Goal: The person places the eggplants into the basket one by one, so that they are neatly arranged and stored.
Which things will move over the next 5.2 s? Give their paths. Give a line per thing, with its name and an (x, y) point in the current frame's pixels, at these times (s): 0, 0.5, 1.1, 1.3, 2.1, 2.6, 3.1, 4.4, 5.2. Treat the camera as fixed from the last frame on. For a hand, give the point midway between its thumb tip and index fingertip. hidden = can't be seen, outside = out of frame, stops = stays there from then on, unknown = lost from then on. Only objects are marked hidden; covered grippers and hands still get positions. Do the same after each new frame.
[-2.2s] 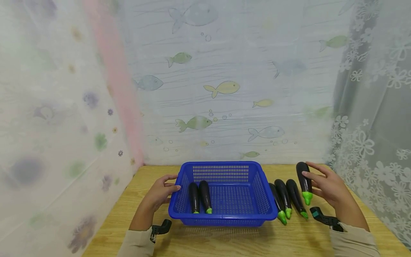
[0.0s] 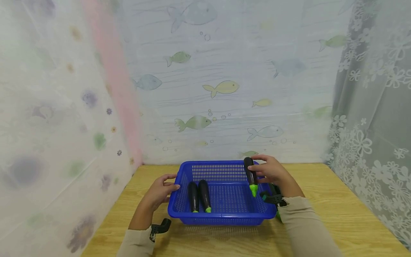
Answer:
dark purple eggplant with green stem: (251, 176) (242, 178) (231, 184) (228, 186) (221, 194) (217, 193) (212, 193) stops
right hand: (248, 162) (238, 165) (228, 172) (225, 174) (219, 185) (216, 186) (212, 186) (215, 184) (219, 167)

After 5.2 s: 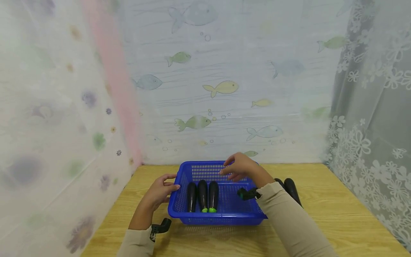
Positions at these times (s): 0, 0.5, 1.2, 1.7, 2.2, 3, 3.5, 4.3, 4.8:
right hand: (220, 169) (231, 163) (259, 159) (276, 169) (287, 174) (293, 186) stops

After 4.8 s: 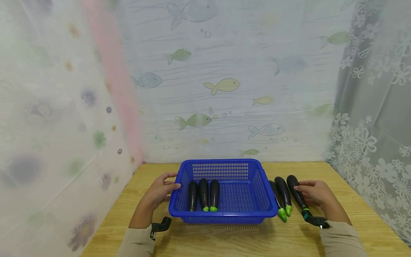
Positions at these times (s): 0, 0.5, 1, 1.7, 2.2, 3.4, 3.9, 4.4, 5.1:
dark purple eggplant with green stem: (297, 193) (297, 190) (296, 185) (291, 180) (287, 177) (270, 163) (259, 166) (248, 170) (240, 179)
right hand: (295, 184) (296, 181) (295, 177) (293, 169) (288, 165) (272, 152) (259, 155) (247, 160) (239, 171)

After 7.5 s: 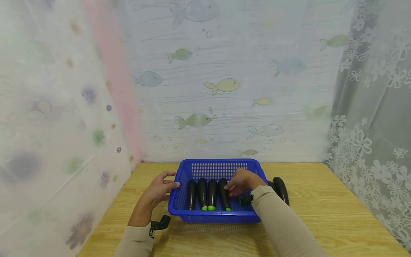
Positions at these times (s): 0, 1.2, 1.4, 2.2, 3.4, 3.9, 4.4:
dark purple eggplant with green stem: (225, 194) (234, 193) stops
right hand: (225, 187) (225, 180) (226, 178) (246, 167) (280, 171) (285, 179) (284, 184)

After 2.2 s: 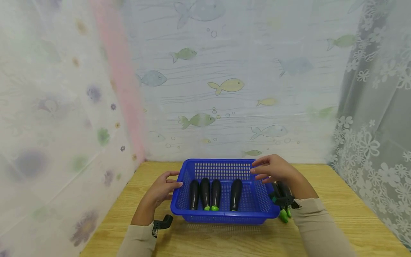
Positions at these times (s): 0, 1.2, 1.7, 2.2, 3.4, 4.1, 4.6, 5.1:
dark purple eggplant with green stem: (285, 196) (285, 196) (285, 196) (287, 195) (290, 188) (291, 180) (284, 173) (273, 169)
right hand: (249, 168) (284, 173) (289, 180) (287, 186) (291, 178) (291, 170) (284, 162) (271, 156)

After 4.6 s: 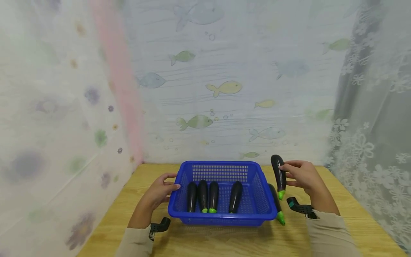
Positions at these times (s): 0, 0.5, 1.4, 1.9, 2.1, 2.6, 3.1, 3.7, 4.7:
dark purple eggplant with green stem: (236, 197) (236, 197) (236, 197) (236, 197) (236, 197) (227, 196) (228, 196) (223, 195) (224, 195)
dark purple eggplant with green stem: (279, 176) (269, 171) (250, 183) (247, 189) (244, 192) (237, 192) (236, 191) (232, 194) (232, 196)
right hand: (281, 164) (268, 157) (249, 171) (246, 181) (244, 182) (237, 182) (235, 181) (233, 186) (233, 186)

